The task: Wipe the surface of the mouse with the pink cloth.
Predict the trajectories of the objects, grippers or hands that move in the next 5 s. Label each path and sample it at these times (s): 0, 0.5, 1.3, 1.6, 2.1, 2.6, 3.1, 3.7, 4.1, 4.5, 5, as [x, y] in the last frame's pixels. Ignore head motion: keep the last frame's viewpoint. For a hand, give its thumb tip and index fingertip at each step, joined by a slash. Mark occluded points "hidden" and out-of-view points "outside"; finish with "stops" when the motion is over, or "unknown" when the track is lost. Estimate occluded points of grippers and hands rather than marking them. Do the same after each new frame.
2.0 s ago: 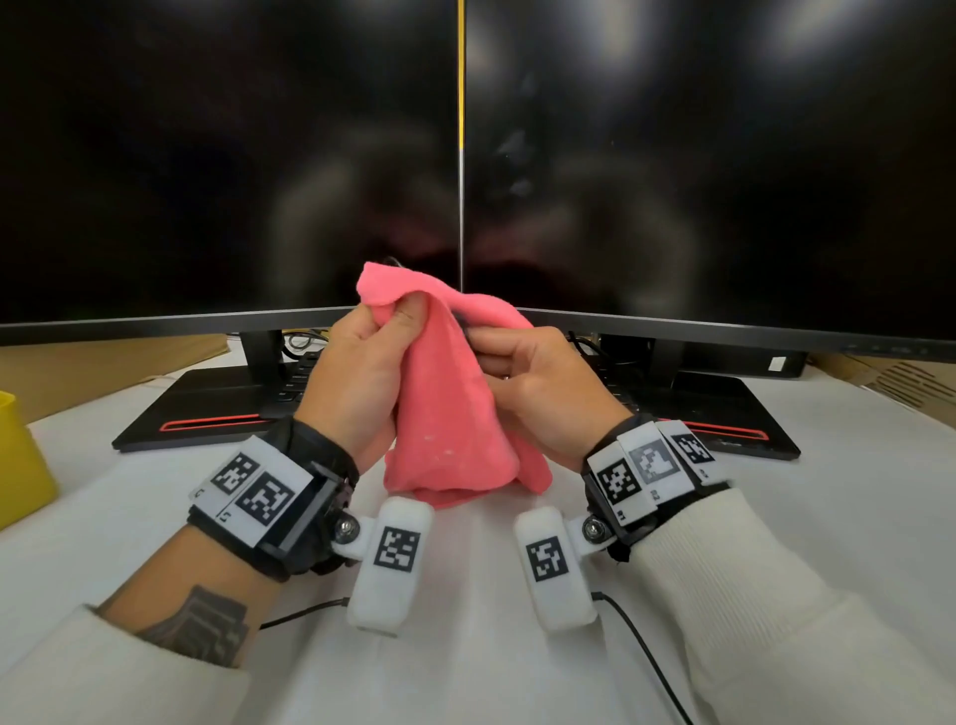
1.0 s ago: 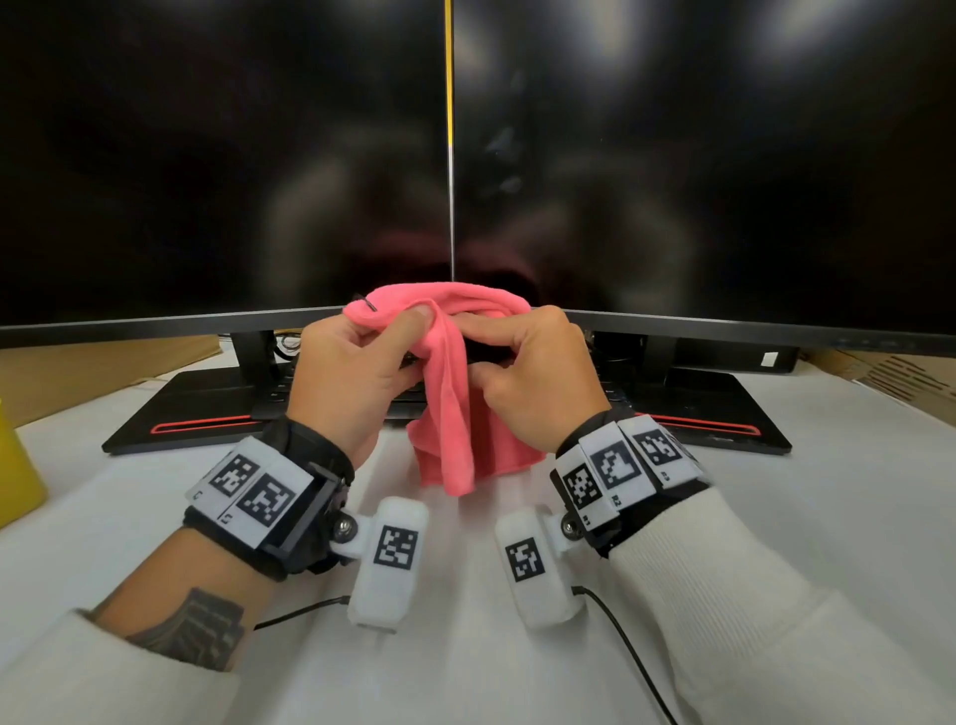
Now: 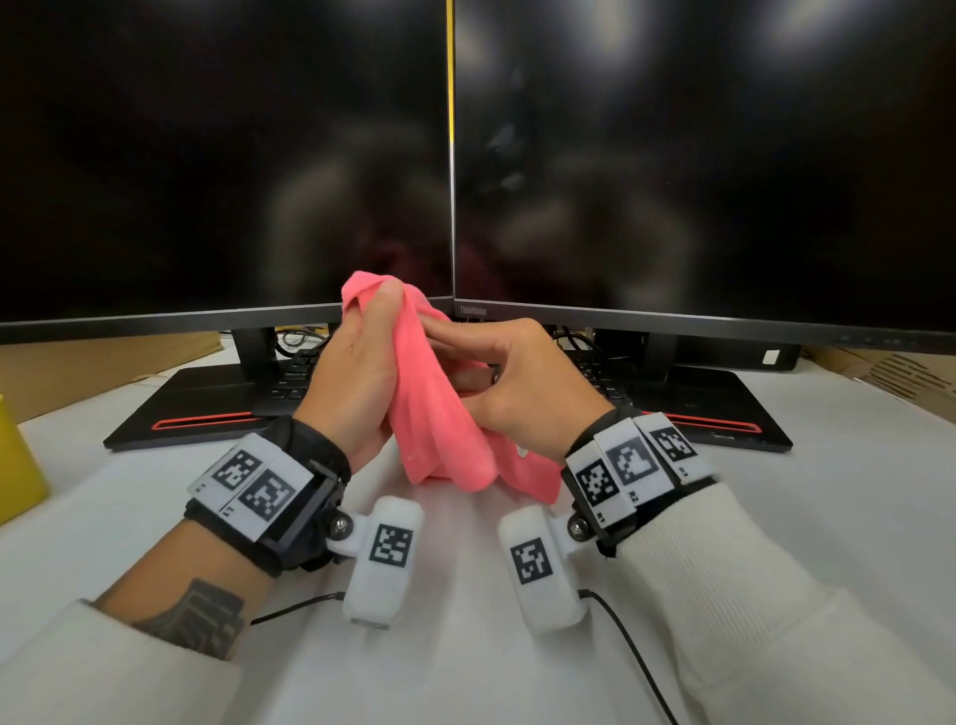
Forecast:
pink cloth: [433, 392] [440, 392] [421, 396] [420, 399] [421, 390] [442, 404] [440, 403] [457, 416] [465, 419] [452, 418] [439, 443]
black wired mouse with red wheel: [462, 315] [449, 297] [469, 307] [453, 311] [442, 311] [444, 308] [442, 307] [459, 319] [468, 327] [472, 310] [474, 327]
left hand: [395, 280]/[425, 303] [475, 336]/[455, 300] [441, 334]/[439, 290] [484, 402]/[429, 284] [466, 396]/[410, 275] [464, 403]/[409, 274] [457, 401]/[405, 277] [448, 404]/[422, 289] [454, 413]/[449, 292] [483, 379]/[430, 317] [422, 349]/[397, 298]
right hand: [426, 409]/[412, 317] [446, 386]/[438, 288] [505, 362]/[452, 286] [468, 365]/[436, 294] [513, 305]/[500, 314] [488, 367]/[482, 361] [472, 396]/[475, 383] [507, 313]/[498, 308] [509, 316]/[492, 281] [502, 319]/[482, 315] [511, 314]/[484, 315]

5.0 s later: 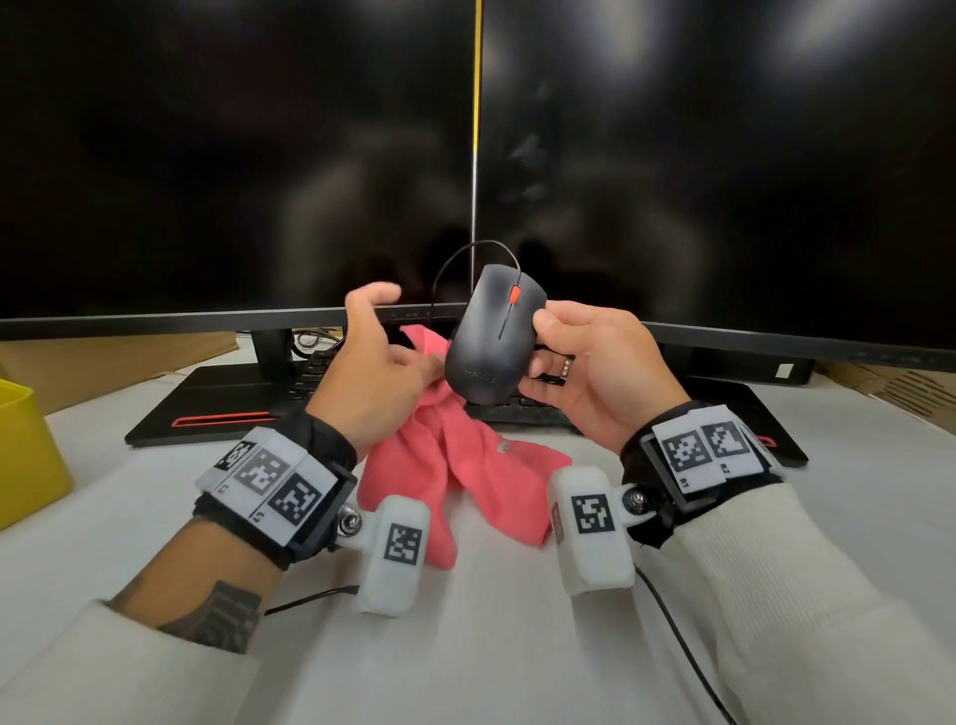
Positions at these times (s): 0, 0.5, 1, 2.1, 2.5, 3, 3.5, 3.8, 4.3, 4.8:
pink cloth: [456, 448] [467, 468] [492, 419] [495, 451] [500, 426] [511, 425] [511, 423] [520, 423] [522, 419] [498, 386]
black wired mouse with red wheel: [494, 335] [456, 336] [412, 306] [468, 305] [450, 358] [468, 365] [472, 367] [481, 345] [482, 343] [457, 320]
left hand: [441, 354]/[418, 304] [504, 397]/[479, 363] [431, 296]/[471, 313] [427, 298]/[477, 313] [454, 322]/[503, 329] [470, 340]/[513, 355] [475, 342]/[509, 369] [470, 336]/[513, 344] [464, 330]/[509, 340] [454, 329]/[493, 329]
right hand: [531, 323]/[505, 323] [509, 332]/[483, 334] [496, 361]/[502, 381] [467, 388]/[472, 365] [486, 335]/[487, 310] [517, 318]/[517, 304] [521, 310]/[524, 304] [537, 317]/[537, 310] [546, 319]/[547, 311] [455, 386]/[458, 367]

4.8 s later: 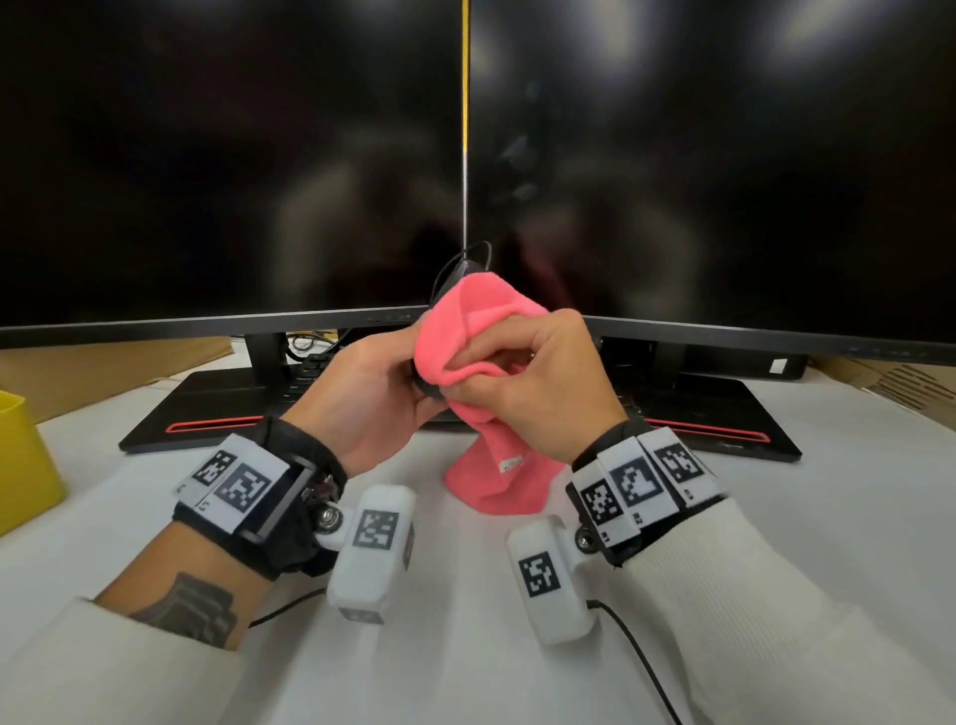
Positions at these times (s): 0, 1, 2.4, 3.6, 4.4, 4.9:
pink cloth: [490, 386] [532, 384] [522, 433] [493, 442] [522, 418] [515, 435]
black wired mouse with red wheel: [448, 321] [471, 331] [468, 380] [446, 392] [474, 377] [465, 349]
left hand: [445, 330]/[485, 329] [471, 350]/[492, 332] [491, 481]/[501, 312] [497, 439]/[523, 321] [485, 468]/[520, 316] [497, 443]/[488, 281]
right hand: [447, 387]/[450, 367] [571, 299]/[556, 288] [490, 354]/[487, 322] [476, 372]/[472, 338] [507, 355]/[494, 328] [499, 375]/[486, 322]

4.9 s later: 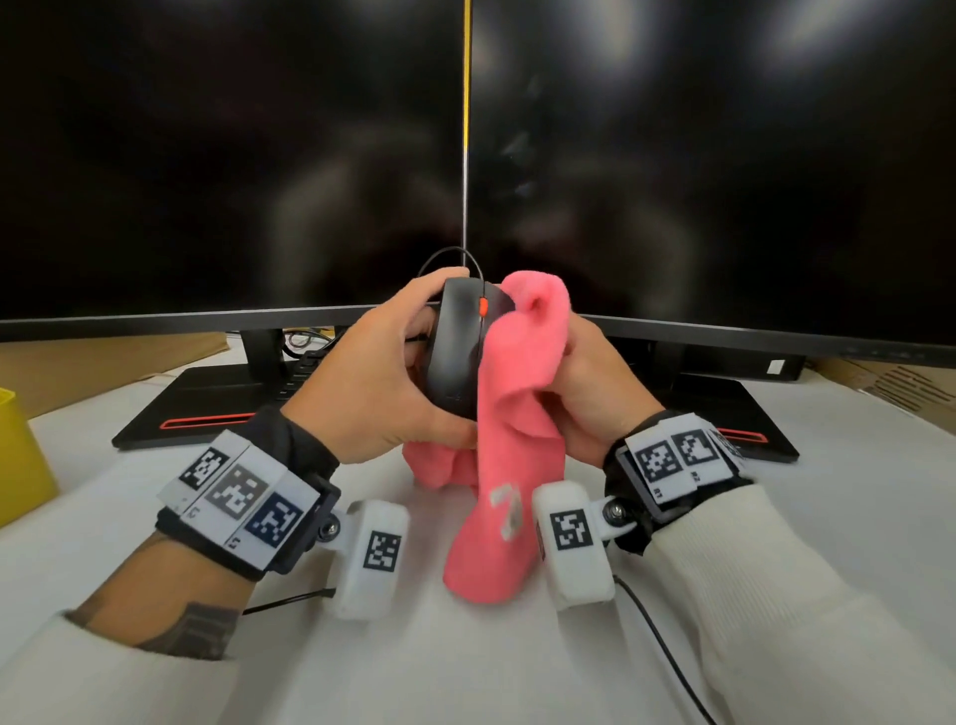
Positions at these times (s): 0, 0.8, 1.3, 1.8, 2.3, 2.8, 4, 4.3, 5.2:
pink cloth: [514, 433] [529, 405] [526, 411] [533, 407] [506, 435] [487, 440] [497, 442] [496, 421] [526, 402]
black wired mouse with red wheel: [465, 347] [477, 379] [479, 381] [478, 377] [459, 333] [464, 336] [458, 330] [464, 337] [476, 349]
left hand: [497, 442]/[489, 279] [490, 487]/[519, 299] [498, 475]/[534, 309] [496, 464]/[522, 296] [487, 430]/[464, 272] [479, 425]/[469, 283] [466, 431]/[466, 260] [476, 438]/[486, 269] [482, 464]/[501, 285]
right hand: [499, 374]/[486, 320] [527, 321]/[521, 321] [550, 352]/[527, 322] [547, 317]/[537, 331] [504, 359]/[507, 346] [472, 408]/[482, 370] [518, 369]/[531, 363] [508, 352]/[509, 352] [547, 315]/[555, 322]

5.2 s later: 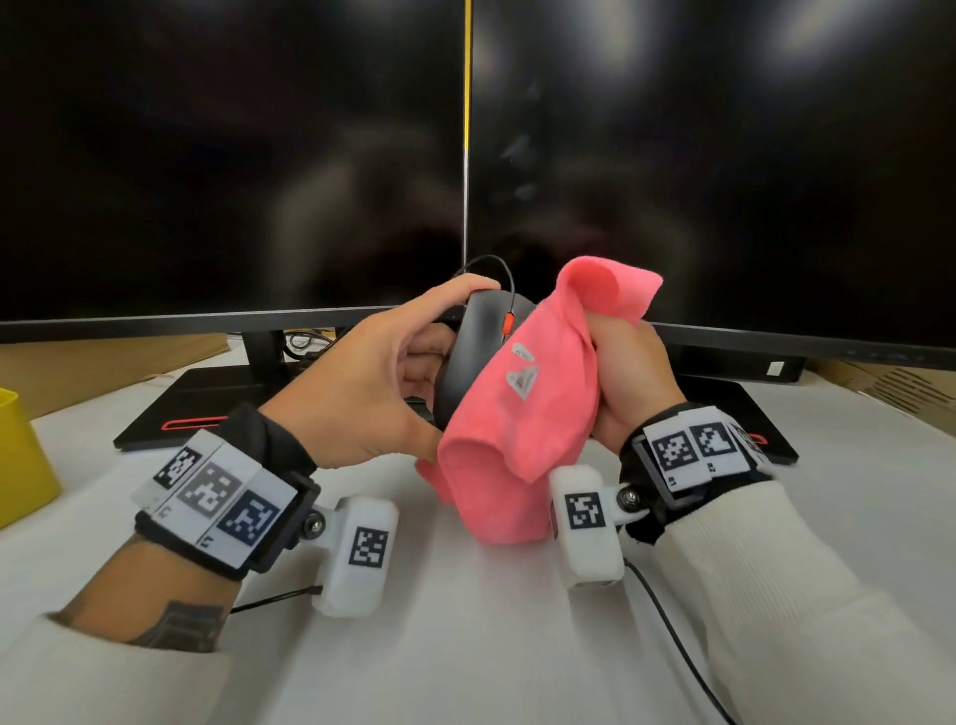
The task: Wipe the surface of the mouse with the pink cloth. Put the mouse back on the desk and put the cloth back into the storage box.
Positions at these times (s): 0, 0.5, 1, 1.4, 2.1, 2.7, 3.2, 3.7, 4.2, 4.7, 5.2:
pink cloth: [526, 404] [500, 463] [464, 467] [452, 444] [448, 361] [449, 367] [451, 372] [454, 368] [487, 291] [21, 280] outside
black wired mouse with red wheel: [476, 351] [488, 346] [471, 344] [459, 317] [643, 372] [688, 417] [673, 420] stops
left hand: [482, 465]/[501, 287] [482, 452]/[489, 269] [472, 441]/[474, 271] [481, 429]/[452, 244] [438, 322]/[423, 325] [445, 333]/[431, 329] [445, 336]/[436, 324] [450, 334]/[435, 325] [473, 280]/[457, 254] [88, 342]/[28, 236] outside
right hand: [547, 317]/[555, 324] [529, 383]/[517, 359] [541, 301]/[528, 301] [416, 347]/[495, 304] [616, 378]/[651, 363] [652, 392]/[711, 362] [639, 394]/[692, 377] [669, 338]/[683, 341] [505, 329]/[502, 248] [133, 216]/[141, 269] outside

